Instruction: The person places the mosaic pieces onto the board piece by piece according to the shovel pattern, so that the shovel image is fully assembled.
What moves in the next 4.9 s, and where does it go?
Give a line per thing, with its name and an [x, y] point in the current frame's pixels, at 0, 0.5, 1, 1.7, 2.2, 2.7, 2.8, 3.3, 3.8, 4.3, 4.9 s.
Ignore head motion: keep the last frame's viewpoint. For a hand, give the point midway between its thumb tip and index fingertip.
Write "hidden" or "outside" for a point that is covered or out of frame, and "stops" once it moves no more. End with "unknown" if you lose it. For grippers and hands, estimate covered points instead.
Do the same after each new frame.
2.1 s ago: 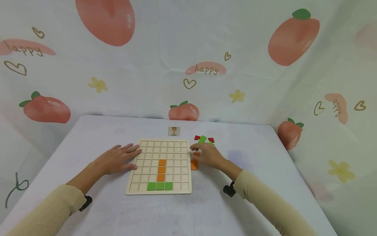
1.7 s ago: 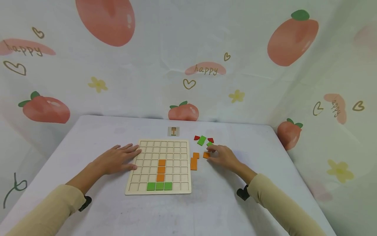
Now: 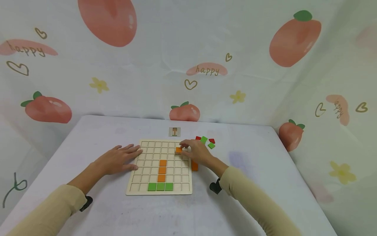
orange square tile: [178, 150] [168, 155] [164, 155] stops
orange square tile: [197, 156] [197, 156] [197, 156] [197, 156] [197, 156] [197, 156] [197, 156] [197, 156] [197, 156] [195, 153] [180, 153]
right hand: [178, 149] [167, 154] [163, 156] [162, 157] [165, 155] [187, 154] [191, 154] [196, 157] [196, 156] [195, 153] [179, 153]

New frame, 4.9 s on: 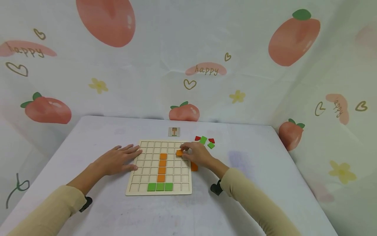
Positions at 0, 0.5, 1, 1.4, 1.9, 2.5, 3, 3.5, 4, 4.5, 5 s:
orange square tile: [179, 153] [172, 157] stops
orange square tile: [194, 163] [194, 163] [194, 163] [194, 163] [194, 163] [194, 163] [194, 161] [193, 156] [180, 153] [169, 150] [165, 149]
right hand: [179, 153] [171, 157] [169, 156] [169, 156] [181, 156] [194, 162] [193, 162] [192, 156] [178, 153] [167, 150] [163, 148]

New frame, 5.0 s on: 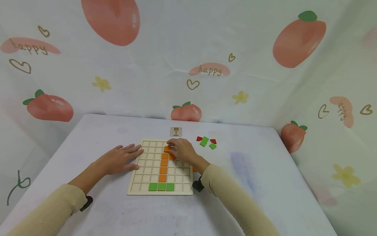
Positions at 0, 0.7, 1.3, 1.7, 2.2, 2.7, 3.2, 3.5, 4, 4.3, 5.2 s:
orange square tile: [194, 170] [194, 170] [194, 170] [194, 170] [194, 170] [196, 168] [195, 163] [186, 159] [170, 155] [163, 155] [158, 156]
right hand: [165, 148] [163, 149] [167, 150] [184, 159] [197, 167] [195, 168] [194, 163] [186, 158] [169, 154] [161, 154] [156, 154]

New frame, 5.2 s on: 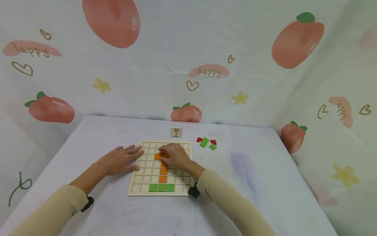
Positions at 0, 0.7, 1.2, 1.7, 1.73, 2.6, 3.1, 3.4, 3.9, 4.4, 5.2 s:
green square tile: [213, 147] [213, 147] [213, 147] [213, 147] [213, 147] [211, 147] [199, 147] [188, 147] [176, 148] [173, 150] [173, 151]
right hand: [156, 155] [167, 150] [194, 145] [211, 144] [212, 145] [210, 147] [199, 146] [188, 146] [174, 148] [171, 149] [171, 150]

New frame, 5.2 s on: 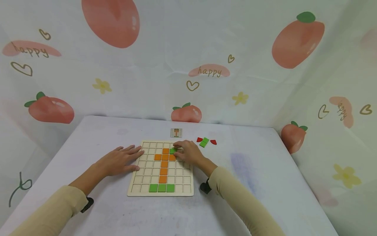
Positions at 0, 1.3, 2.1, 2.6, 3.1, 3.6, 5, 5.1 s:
green square tile: [206, 140] hidden [206, 140] [206, 139] [197, 137] [180, 139] [166, 144] [166, 145]
right hand: [171, 151] [200, 141] [205, 139] [205, 138] [196, 136] [179, 138] [164, 144] [164, 144]

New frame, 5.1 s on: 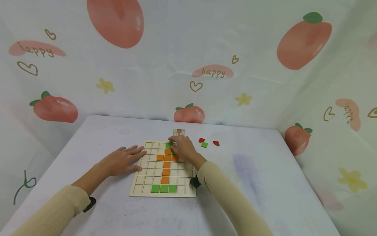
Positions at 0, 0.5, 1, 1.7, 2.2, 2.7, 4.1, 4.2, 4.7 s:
green square tile: [204, 145] [204, 145] [204, 145] [204, 144] [202, 141] [186, 142] [162, 150] stops
right hand: [166, 144] [175, 141] [198, 141] [204, 144] [201, 141] [185, 141] [160, 149] stops

